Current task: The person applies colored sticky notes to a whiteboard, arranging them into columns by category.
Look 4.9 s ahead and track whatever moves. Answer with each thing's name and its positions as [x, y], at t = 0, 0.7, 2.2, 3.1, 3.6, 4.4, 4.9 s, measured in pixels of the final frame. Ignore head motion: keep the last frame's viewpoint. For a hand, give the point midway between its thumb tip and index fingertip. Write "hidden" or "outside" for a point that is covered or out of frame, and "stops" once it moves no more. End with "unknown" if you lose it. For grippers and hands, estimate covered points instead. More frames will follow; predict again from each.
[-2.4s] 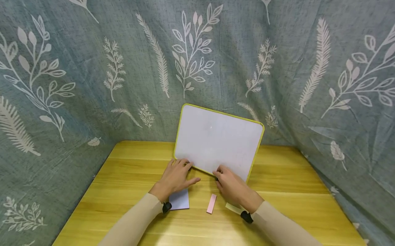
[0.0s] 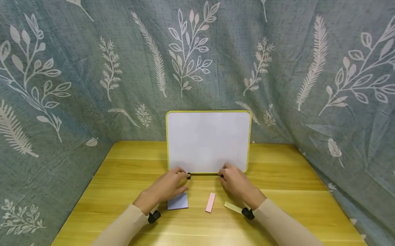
lavender sticky note pad: [178, 199] [179, 199] [185, 195] [185, 196] [186, 197] stops
lavender sticky note: hidden hidden hidden [183, 192] [184, 190] [186, 187] [188, 183]
left hand: [194, 180] [182, 195] [189, 194] [188, 191] [182, 196] [187, 197] [186, 198]
right hand: [223, 174] [215, 178] [190, 197] [193, 193] [193, 189] [195, 181] [198, 178]

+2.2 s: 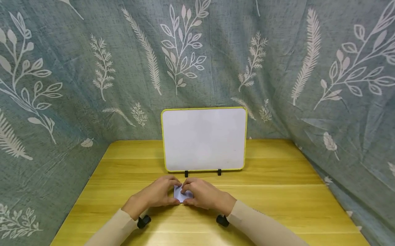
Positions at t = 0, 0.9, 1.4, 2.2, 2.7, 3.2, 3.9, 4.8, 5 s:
lavender sticky note: hidden [181, 190] [181, 188] [183, 184] [185, 181] [189, 176] [190, 156] [187, 138] [188, 135]
left hand: [186, 191] [185, 189] [180, 194] [184, 195] [183, 196] [183, 197] [185, 195] [179, 150] [174, 136]
right hand: [188, 195] [190, 190] [190, 187] [192, 179] [195, 175] [199, 170] [200, 158] [197, 143] [197, 140]

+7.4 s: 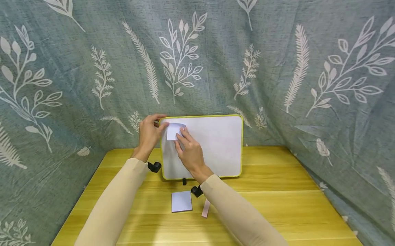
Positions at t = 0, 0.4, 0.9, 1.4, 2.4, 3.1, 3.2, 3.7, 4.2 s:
left hand: [173, 119] [174, 120] [174, 120] [174, 121] [174, 122] [173, 127] [173, 129] [174, 148] [179, 176]
right hand: [181, 137] [180, 137] [177, 137] [176, 138] [192, 134] [193, 143] [193, 145] [193, 155] [192, 166]

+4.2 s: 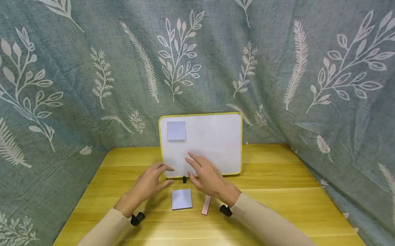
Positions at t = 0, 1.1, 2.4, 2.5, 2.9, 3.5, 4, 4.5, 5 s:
lavender sticky note: hidden hidden [179, 193] [180, 192] [182, 188] [182, 185] [184, 185] [185, 181] [185, 168]
left hand: [179, 174] [184, 198] [182, 197] [181, 197] [182, 195] [182, 191] [182, 198] stops
right hand: [191, 164] [187, 200] [189, 191] unknown

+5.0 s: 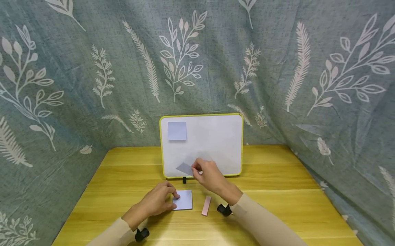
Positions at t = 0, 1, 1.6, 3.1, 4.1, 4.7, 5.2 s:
lavender sticky note: [186, 169] [180, 156] [179, 152] stops
left hand: [182, 200] [176, 167] [168, 142] [172, 133] stops
right hand: [197, 168] [190, 162] [188, 157] [184, 154] [183, 156] [178, 156] [178, 157]

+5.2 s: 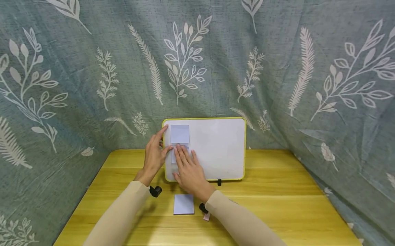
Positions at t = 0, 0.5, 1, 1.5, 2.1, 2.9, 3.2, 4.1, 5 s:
left hand: [176, 136] [176, 136] [176, 139] [175, 145] [182, 181] [185, 205] [184, 204] [184, 200] [181, 208]
right hand: [180, 160] [190, 157] [196, 159] [193, 168] [190, 184] [189, 202] [189, 203] [187, 202] [189, 196]

